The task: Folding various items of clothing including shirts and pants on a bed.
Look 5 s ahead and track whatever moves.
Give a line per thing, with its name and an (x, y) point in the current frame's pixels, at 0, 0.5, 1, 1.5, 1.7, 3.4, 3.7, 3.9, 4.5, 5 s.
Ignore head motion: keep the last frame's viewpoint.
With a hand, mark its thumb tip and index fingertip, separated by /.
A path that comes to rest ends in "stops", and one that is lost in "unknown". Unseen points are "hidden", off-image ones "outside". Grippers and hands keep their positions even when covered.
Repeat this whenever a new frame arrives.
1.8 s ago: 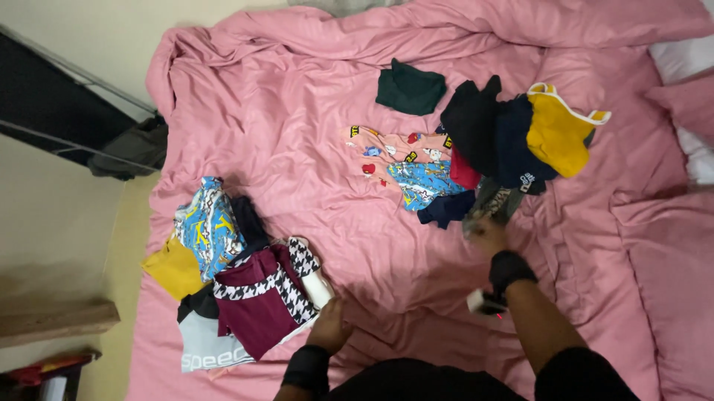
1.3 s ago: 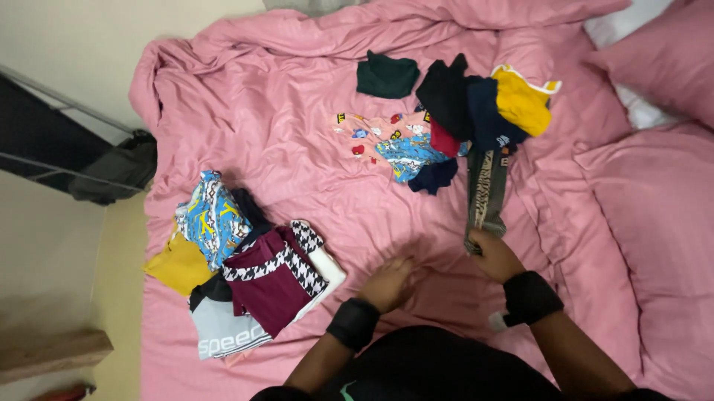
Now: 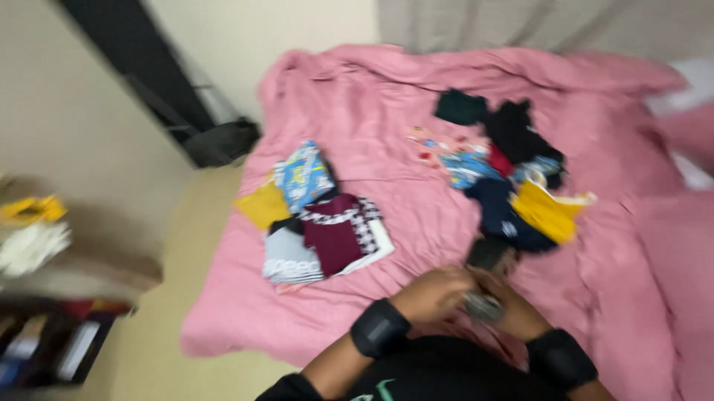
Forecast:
green basketball jersey: (489, 273) (448, 282) (505, 279) (540, 286) (504, 308) (480, 335) stops
navy T-shirt with white logo: (502, 217) (526, 231) stops
yellow tank top with white straps: (547, 212) (584, 232) stops
left hand: (460, 296)/(471, 288) (417, 256)/(417, 257) (432, 262)/(434, 265) (432, 242)/(432, 236) (429, 220)/(428, 220) unknown
right hand: (471, 313)/(465, 274) (493, 327)/(486, 325) (547, 258)/(551, 255) (591, 300)/(599, 303) (586, 316)/(594, 319) (690, 389)/(688, 355) (661, 358)/(650, 320) (640, 333)/(625, 294) (579, 377)/(568, 333) (527, 363)/(523, 356)

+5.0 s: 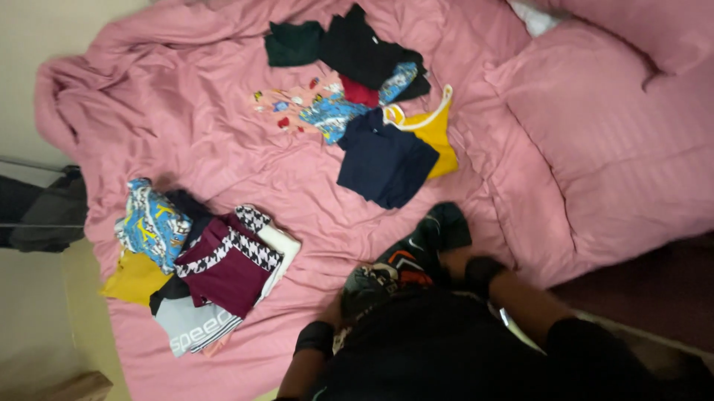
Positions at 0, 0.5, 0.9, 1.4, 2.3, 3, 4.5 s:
green basketball jersey: (402, 267) (384, 210) (377, 205) (379, 206) (369, 189) (389, 198) (326, 187)
left hand: (360, 313)/(348, 280) (307, 227)/(305, 223) (283, 210)/(279, 210) (290, 216)/(281, 211) (378, 204)/(360, 188) (368, 171)/(333, 128) (261, 163)/(254, 165)
right hand: (444, 269)/(440, 263) (462, 146)/(463, 142) (469, 140)/(472, 134) (470, 143)/(474, 139) (398, 148)/(376, 121) (361, 139)/(352, 136) (356, 140)/(360, 129)

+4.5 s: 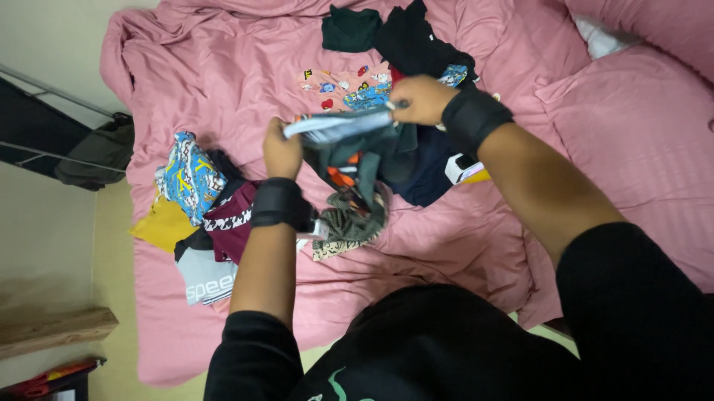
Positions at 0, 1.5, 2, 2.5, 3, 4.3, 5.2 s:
green basketball jersey: (351, 167) (393, 207) (419, 216) (509, 173) (386, 237) (464, 258) (408, 257)
left hand: (295, 130)/(288, 131) (337, 193)/(333, 190) (417, 233)/(417, 201) (348, 277)/(352, 257) (279, 281)/(265, 276) (193, 335)/(163, 295) (275, 270)/(270, 264)
right hand: (392, 125)/(397, 115) (499, 178)/(494, 173) (437, 208)/(420, 191) (625, 117)/(625, 105) (520, 220)/(508, 204) unknown

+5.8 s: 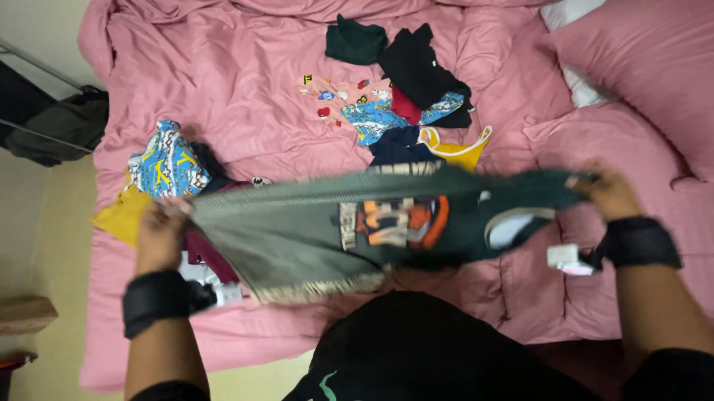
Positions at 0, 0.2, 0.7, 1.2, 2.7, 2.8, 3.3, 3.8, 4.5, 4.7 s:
green basketball jersey: (379, 225) (404, 174) (403, 248) (413, 266) (451, 254) (455, 247) (413, 219) (302, 109) (338, 216) (338, 222)
left hand: (187, 209)/(179, 206) (151, 181)/(141, 176) (266, 301)/(273, 294) (275, 279)/(273, 270) (420, 275)/(425, 271) (434, 273)/(441, 269) (403, 236)/(412, 232) (285, 68)/(297, 58) (340, 261)/(335, 255) (330, 253)/(317, 251)
right hand: (574, 185)/(580, 176) (644, 125)/(667, 100) (569, 276)/(577, 260) (569, 289)/(574, 279) (456, 307)/(454, 284) (462, 283)/(455, 274) (437, 243)/(430, 217) (353, 107)/(344, 66) (380, 263)/(379, 250) (384, 244)/(389, 226)

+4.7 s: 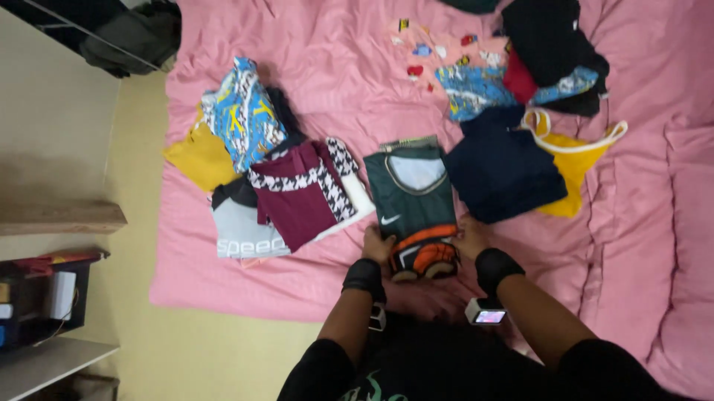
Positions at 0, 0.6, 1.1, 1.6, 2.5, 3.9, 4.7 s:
green basketball jersey: (413, 212) (419, 205) (380, 153) (307, 193) (310, 184) (325, 187) (325, 187)
navy T-shirt with white logo: (504, 173) (504, 173) (504, 173) (504, 173) (494, 166) (527, 207) (486, 226)
left hand: (393, 235)/(378, 229) (406, 213)/(397, 209) (352, 166)/(356, 160) (291, 218)/(275, 224) (345, 204)/(316, 193) (509, 222)/(489, 150) (477, 204)/(487, 199)
right hand: (450, 236)/(459, 217) (439, 212)/(434, 204) (415, 165)/(404, 147) (405, 183)/(410, 173) (512, 173)/(549, 158) (554, 181)/(544, 166) (557, 210)/(558, 194)

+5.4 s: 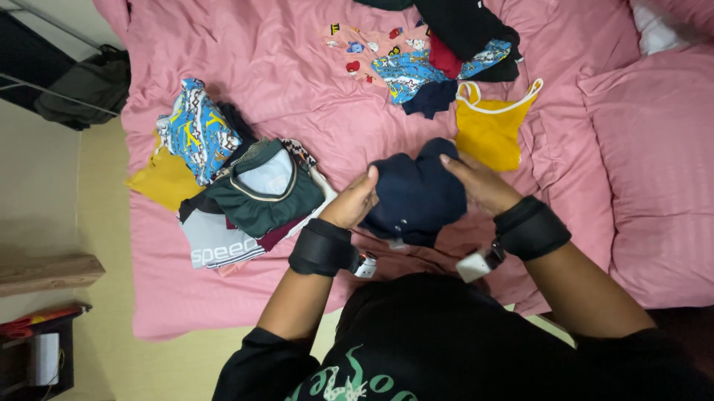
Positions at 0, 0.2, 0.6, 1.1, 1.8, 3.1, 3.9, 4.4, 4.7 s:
navy T-shirt with white logo: (415, 195) (416, 192) (413, 194) (424, 126) (416, 193) (437, 195) (464, 157) (439, 184) (439, 149)
left hand: (376, 162)/(399, 175) (380, 178)/(399, 190) (375, 155)/(393, 156) (351, 90)/(392, 96) (409, 205)/(417, 183) (321, 246)/(325, 238) (369, 232)/(376, 225) (300, 159)/(289, 146) (299, 121)/(300, 107)
right hand: (440, 164)/(425, 166) (451, 173)/(427, 170) (449, 178)/(436, 165) (472, 118)/(456, 103) (439, 184)/(436, 156) (582, 250)/(579, 235) (592, 158)/(604, 155) (606, 165)/(623, 137) (623, 141)/(638, 137)

